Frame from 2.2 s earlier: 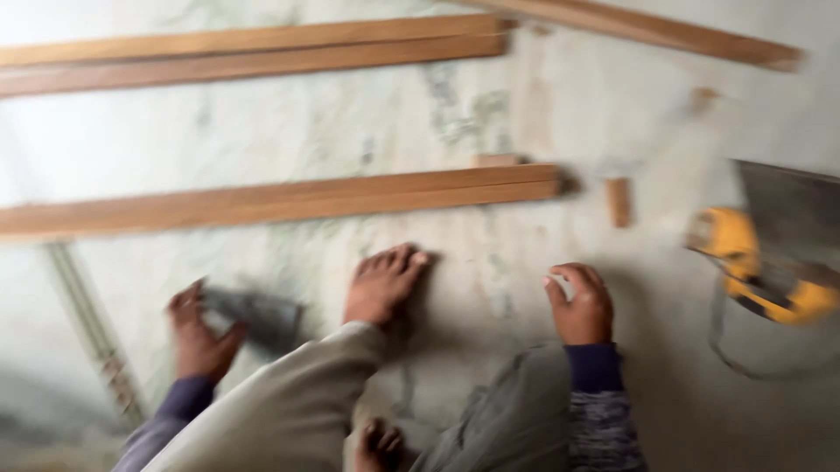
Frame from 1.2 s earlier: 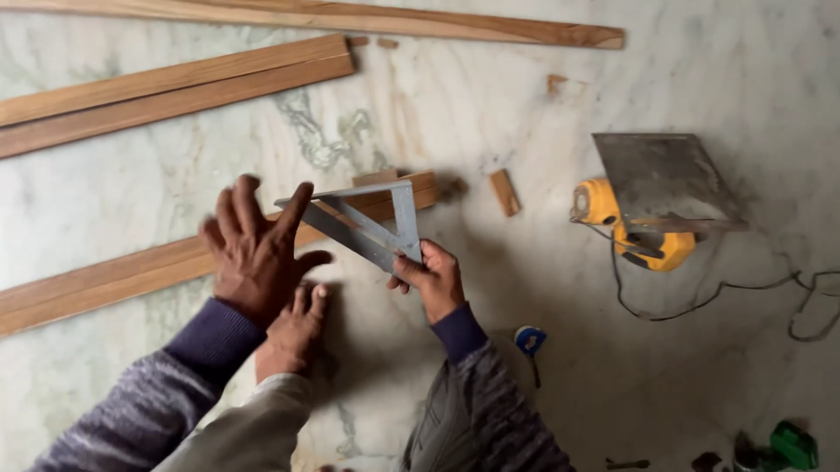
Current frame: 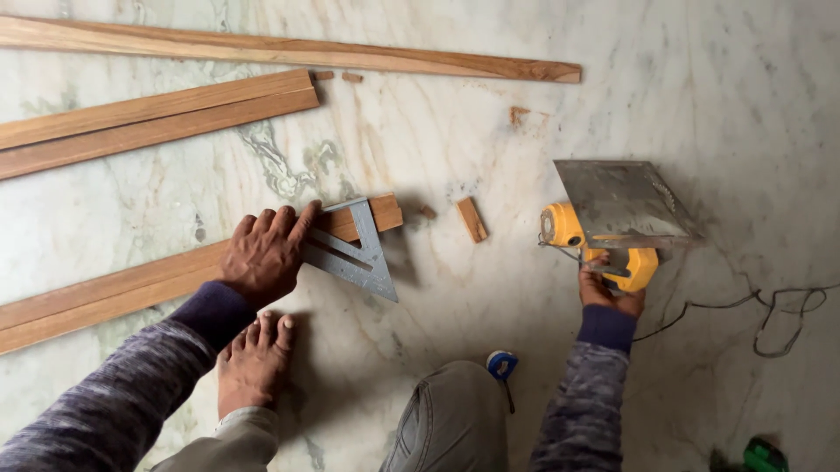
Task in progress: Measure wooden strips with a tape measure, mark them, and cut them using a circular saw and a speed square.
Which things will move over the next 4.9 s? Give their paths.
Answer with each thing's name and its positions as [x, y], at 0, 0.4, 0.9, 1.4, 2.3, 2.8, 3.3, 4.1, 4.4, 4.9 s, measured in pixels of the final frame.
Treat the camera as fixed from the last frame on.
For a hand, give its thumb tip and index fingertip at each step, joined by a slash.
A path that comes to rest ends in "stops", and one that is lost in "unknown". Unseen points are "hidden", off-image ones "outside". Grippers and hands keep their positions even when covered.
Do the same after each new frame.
grey metal speed square: [354, 249] [346, 247] [347, 245] [349, 239] [346, 238] [331, 236] [124, 379] [104, 379] stops
yellow circular saw: [614, 223] [580, 189] [446, 248] [429, 249] [418, 160] [605, 174] [577, 159] stops
long pair of wooden strips: [144, 286] [137, 284] [126, 283] [107, 282] [102, 287] [110, 288] [110, 288] outside outside [142, 204]
left hand: [289, 247]/[309, 197] [284, 250]/[306, 198] [282, 254]/[302, 193] [284, 253]/[300, 193] [289, 254]/[301, 194] [269, 229]/[282, 205] [279, 316]/[288, 280] outside [268, 277]/[278, 248] [257, 302]/[274, 265]
right hand: [639, 270]/[619, 252] [645, 239]/[620, 221] [476, 297]/[480, 286] [449, 294]/[455, 292] [452, 177]/[451, 180] [640, 213]/[625, 200] [430, 215]/[427, 204] [159, 290]/[101, 263] outside [406, 184]/[416, 145]

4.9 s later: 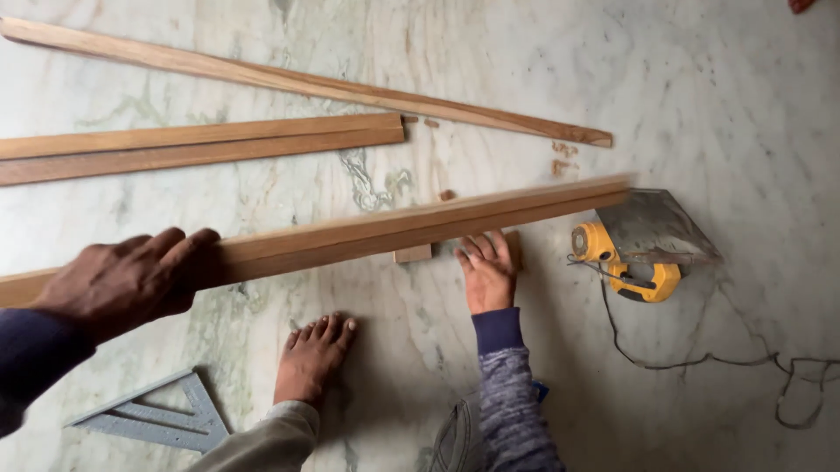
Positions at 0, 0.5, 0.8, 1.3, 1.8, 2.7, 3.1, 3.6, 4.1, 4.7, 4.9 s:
long pair of wooden strips: [262, 254] [252, 252] [234, 250] [236, 264] [241, 269] [211, 296] stops
square wooden support block: [413, 253] [410, 247] [324, 255] [276, 266] stops
blue tape measure: [539, 391] [539, 391] [539, 391] [533, 385] [529, 381] outside outside [399, 303] [192, 425] [181, 407] [182, 411]
left hand: [330, 352]/[349, 320] [330, 355]/[348, 316] [330, 353]/[338, 334] [331, 348]/[349, 318] [330, 352]/[351, 321] [257, 368]/[262, 354] [290, 371]/[286, 339] [334, 349]/[326, 330] [155, 311]/[170, 274] [157, 311]/[172, 281] [154, 315]/[172, 283]
right hand: [477, 257]/[486, 227] [396, 256]/[418, 235] [310, 266]/[325, 250] [496, 315]/[502, 310] [519, 375]/[538, 360] [337, 351]/[317, 305] [316, 361]/[300, 311] [437, 240]/[431, 228] [323, 282]/[334, 272] [311, 279]/[323, 269] [310, 281]/[323, 272]

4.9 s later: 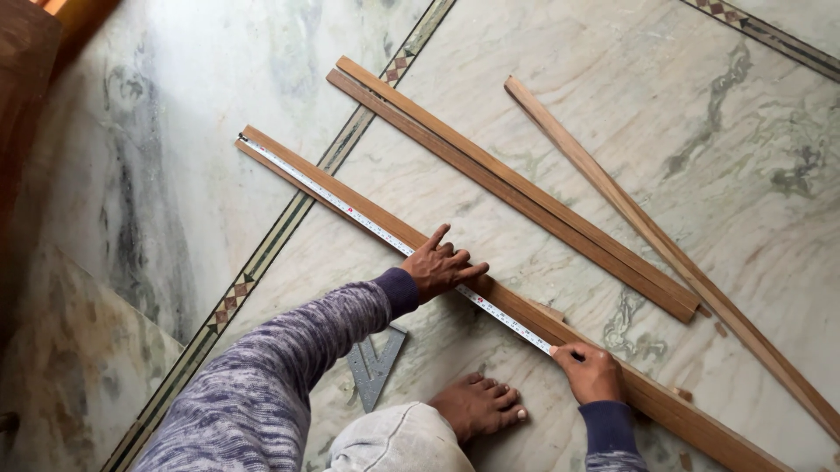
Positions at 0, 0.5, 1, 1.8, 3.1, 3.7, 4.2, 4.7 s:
blue tape measure: [572, 355] [666, 384] [683, 401] [697, 394] [752, 382] [750, 384] [729, 385] [674, 428]
left hand: [457, 269]/[485, 263] [478, 404]/[522, 388] [481, 411]/[530, 394] [476, 389]/[507, 375] [454, 412]/[474, 397] [462, 439]/[482, 415] [458, 363]/[470, 352] [372, 241]/[387, 233]
right hand: [552, 347]/[561, 350] [642, 371]/[651, 371] [666, 387]/[675, 392] [670, 380]/[680, 382] [718, 369]/[733, 373] [732, 372]/[740, 376] [701, 373]/[712, 374] [645, 419]/[652, 413]

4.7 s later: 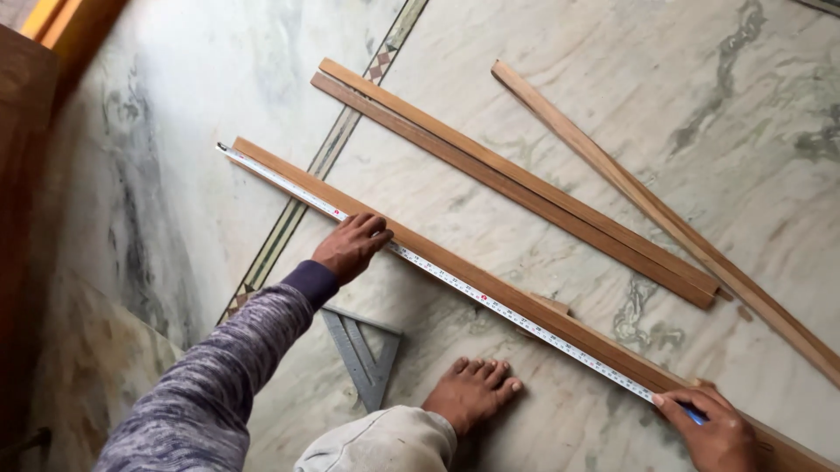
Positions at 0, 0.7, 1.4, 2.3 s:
shorter pair of wooden strips: [512, 181] [512, 181] [523, 184] [540, 206]
blue tape measure: [689, 413] outside outside [551, 440]
left hand: [374, 243]/[389, 235] [529, 242]/[567, 233] [535, 220]/[558, 188] [630, 323]/[584, 321]
right hand: [660, 401]/[667, 394] [597, 468]/outside outside [561, 418]/[552, 421]

